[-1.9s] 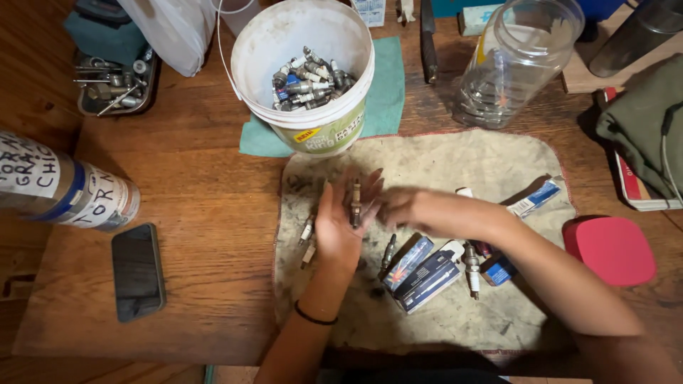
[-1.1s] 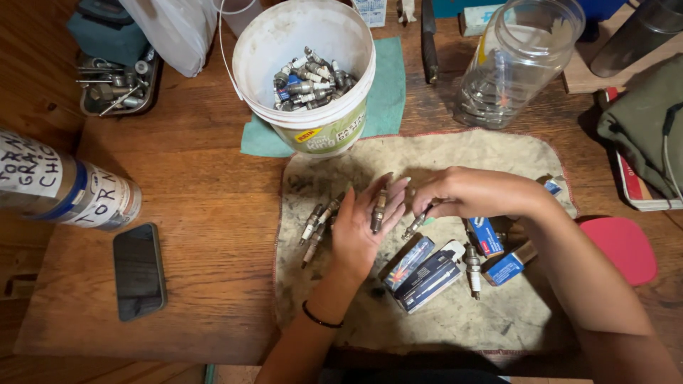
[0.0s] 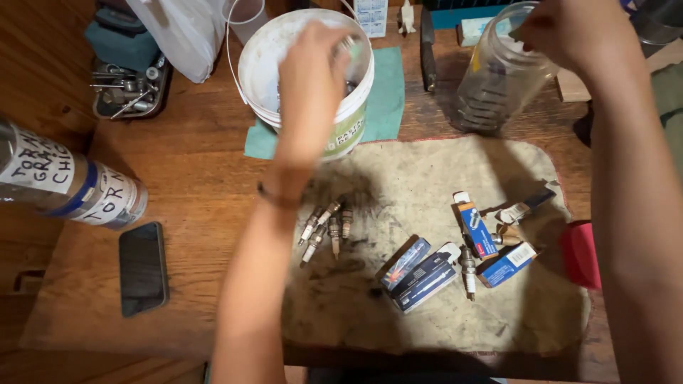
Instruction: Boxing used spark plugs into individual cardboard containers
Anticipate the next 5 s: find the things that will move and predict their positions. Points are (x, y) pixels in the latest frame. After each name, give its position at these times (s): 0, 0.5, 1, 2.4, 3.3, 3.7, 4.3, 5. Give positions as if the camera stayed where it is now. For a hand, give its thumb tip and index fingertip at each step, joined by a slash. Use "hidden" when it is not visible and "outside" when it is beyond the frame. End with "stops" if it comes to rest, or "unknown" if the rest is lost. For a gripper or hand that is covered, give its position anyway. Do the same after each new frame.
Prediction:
rusty spark plug: (347, 221) (347, 221) hidden (362, 190) (384, 204) hidden hidden hidden
dark used spark plug: (334, 235) (334, 235) hidden (341, 188) (369, 190) hidden hidden hidden
white-tipped spark plug: (309, 226) (309, 226) (309, 226) (309, 226) (309, 226) (309, 226) (309, 226) (322, 246)
left hand: (345, 53)/(356, 33) (328, 64)/(337, 50) (352, 171)/(360, 151) (315, 214)/(311, 204) (316, 248)/(310, 239) (311, 256)/(315, 240) (329, 256)/(316, 242) (290, 242)/(291, 226)
right hand: (534, 35)/(542, 40) (464, 129)/(458, 125) (354, 221)/(349, 215) (354, 198)/(342, 178) (399, 157)/(365, 169) (316, 48)/(314, 57) (294, 110)/(297, 101) (331, 253)/(332, 246)

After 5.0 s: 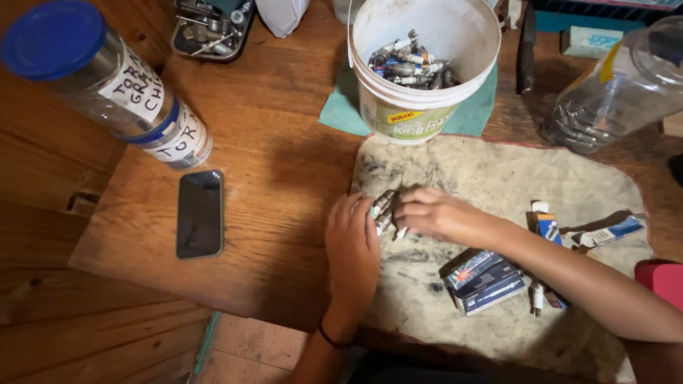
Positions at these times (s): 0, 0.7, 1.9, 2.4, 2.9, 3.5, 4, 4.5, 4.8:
white-tipped spark plug: (402, 226) (452, 191) (459, 195) (463, 187) (513, 49) hidden hidden hidden hidden
used spark plug: (381, 204) (381, 204) (451, 174) (457, 168) (506, 36) hidden hidden hidden hidden
used spark plug: (384, 221) (384, 221) (384, 205) (410, 204) (430, 73) hidden hidden hidden hidden
long silver spark plug: (537, 295) (537, 295) (537, 295) (537, 295) (537, 295) (537, 295) (540, 298) (530, 277) (505, 250)
left hand: (369, 215)/(373, 199) (387, 235)/(380, 217) (387, 218)/(378, 192) (396, 183)/(414, 188) (444, 84)/(448, 56) (425, 58)/(424, 51) (514, 222)/(532, 212) (537, 264)/(559, 248) (516, 263)/(525, 251)
right hand: (404, 235)/(404, 229) (499, 157)/(430, 169) (479, 159)/(430, 174) (487, 156)/(438, 165) (498, 33)/(492, 53) (443, 69)/(437, 47) (565, 320)/(538, 298) (548, 285)/(540, 266) (599, 241)/(592, 226)

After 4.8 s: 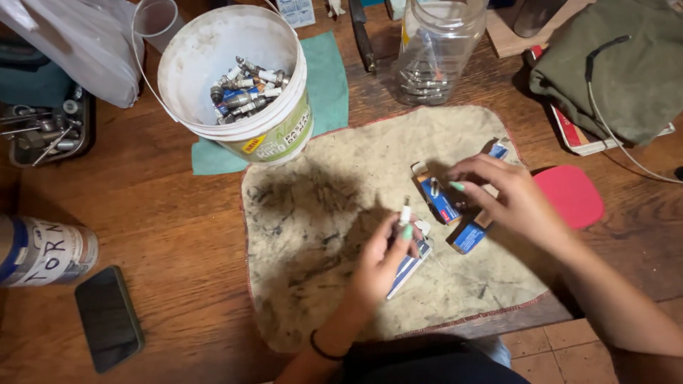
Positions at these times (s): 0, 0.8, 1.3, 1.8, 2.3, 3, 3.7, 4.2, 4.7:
long silver spark plug: (404, 221) (381, 215) (385, 218) (388, 220) (390, 222) (400, 222) (208, 30) hidden hidden
spark plug with cardboard sleeve: (465, 203) (453, 208) (467, 190) (455, 190) (450, 194) (431, 220) (227, 38) hidden hidden
torn blue spark plug box: (494, 155) (494, 155) (494, 155) (494, 155) (494, 155) (494, 155) (488, 162) (506, 143) (540, 125)
left hand: (406, 234)/(414, 218) (377, 218)/(394, 201) (378, 220)/(399, 207) (383, 221)/(400, 205) (385, 222)/(404, 209) (419, 244)/(414, 216) (210, 57)/(197, 40) (227, 89)/(229, 88) (231, 95)/(236, 92)
right hand: (457, 187)/(449, 175) (456, 220)/(449, 203) (477, 195)/(456, 178) (467, 193)/(453, 176) (457, 199)/(446, 181) (436, 219)/(432, 208) (497, 181)/(480, 157) (502, 145)/(509, 131) (543, 145)/(574, 96)

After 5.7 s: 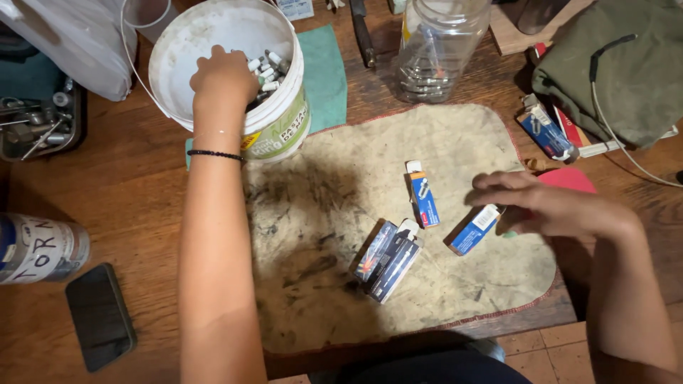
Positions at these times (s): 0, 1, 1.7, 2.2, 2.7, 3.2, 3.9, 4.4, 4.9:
blue and orange spark plug box: (475, 228) (443, 225) (440, 219) (420, 179) (411, 163) (403, 150) (416, 119) (391, 106) (401, 99)
spark plug with plastic sleeve: hidden hidden hidden hidden hidden hidden (457, 143) (473, 127) (491, 124)
left hand: (254, 74)/(238, 63) (441, 235)/(439, 200) (437, 230)/(430, 200) (391, 159)/(407, 154) (420, 168)/(404, 171) (425, 141)/(399, 143) (413, 147)/(407, 149) (387, 141)/(381, 159) (387, 139)/(388, 155)
right hand: (509, 237)/(463, 209) (459, 242)/(448, 215) (463, 225)/(470, 235) (449, 156)/(446, 149) (417, 185)/(412, 175) (425, 177)/(424, 160) (450, 152)/(458, 134) (504, 130)/(512, 113) (523, 124)/(526, 110)

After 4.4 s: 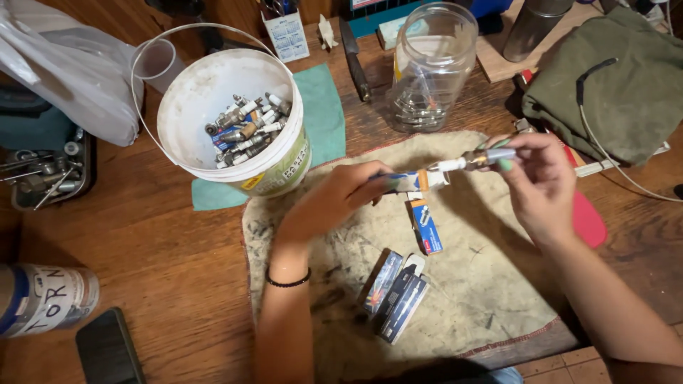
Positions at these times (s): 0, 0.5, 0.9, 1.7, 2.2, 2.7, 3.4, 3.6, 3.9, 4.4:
blue and orange spark plug box: (401, 182) (408, 180) (410, 184) (414, 182) (445, 175) (425, 164) (428, 173) (426, 170) (425, 171) (432, 185)
spark plug with plastic sleeve: (474, 160) (491, 158) (476, 167) (464, 182) hidden hidden hidden hidden hidden hidden
left hand: (392, 182)/(387, 197) (392, 180)/(394, 193) (399, 186)/(402, 192) (415, 201)/(408, 181) (452, 190)/(442, 173) (425, 186)/(403, 140) (433, 191)/(410, 152) (431, 187)/(411, 145) (431, 185)/(414, 144) (445, 199)/(440, 169)
right hand: (504, 163)/(510, 146) (522, 158)/(524, 143) (508, 164)/(508, 154) (470, 185)/(482, 174) (462, 175)/(467, 157) (458, 172)/(465, 142) (457, 156)/(451, 146) (456, 162)/(449, 152) (455, 161)/(448, 150) (465, 165)/(460, 154)

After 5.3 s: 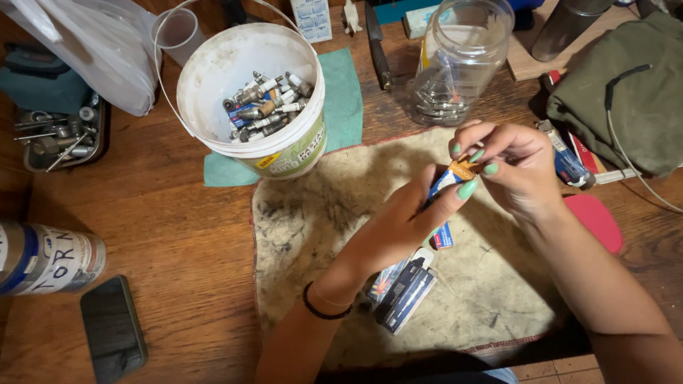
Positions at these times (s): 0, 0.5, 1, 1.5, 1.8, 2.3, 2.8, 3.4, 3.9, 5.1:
blue and orange spark plug box: (448, 182) (440, 188) (435, 201) (449, 233) (446, 236) (385, 147) (333, 133) (280, 118) stops
blue and orange spark plug box: (442, 234) (442, 234) (442, 234) (442, 234) (442, 234) (442, 234) (441, 228) (438, 168) (446, 145) (439, 118)
left hand: (463, 192)/(443, 203) (451, 201)/(444, 198) (460, 249)/(444, 214) (459, 274)/(461, 244) (453, 287)/(440, 253) (371, 150)/(385, 194) (265, 96)/(274, 95) (449, 190)/(448, 137) (442, 162)/(431, 135) (434, 134)/(437, 118)
right hand: (485, 169)/(485, 160) (481, 177)/(468, 173) (490, 195)/(472, 190) (495, 231)/(491, 219) (477, 233)/(431, 188) (498, 132)/(476, 101) (444, 192)/(421, 179) (438, 189)/(443, 149) (450, 167)/(473, 155) (477, 138)/(446, 113)

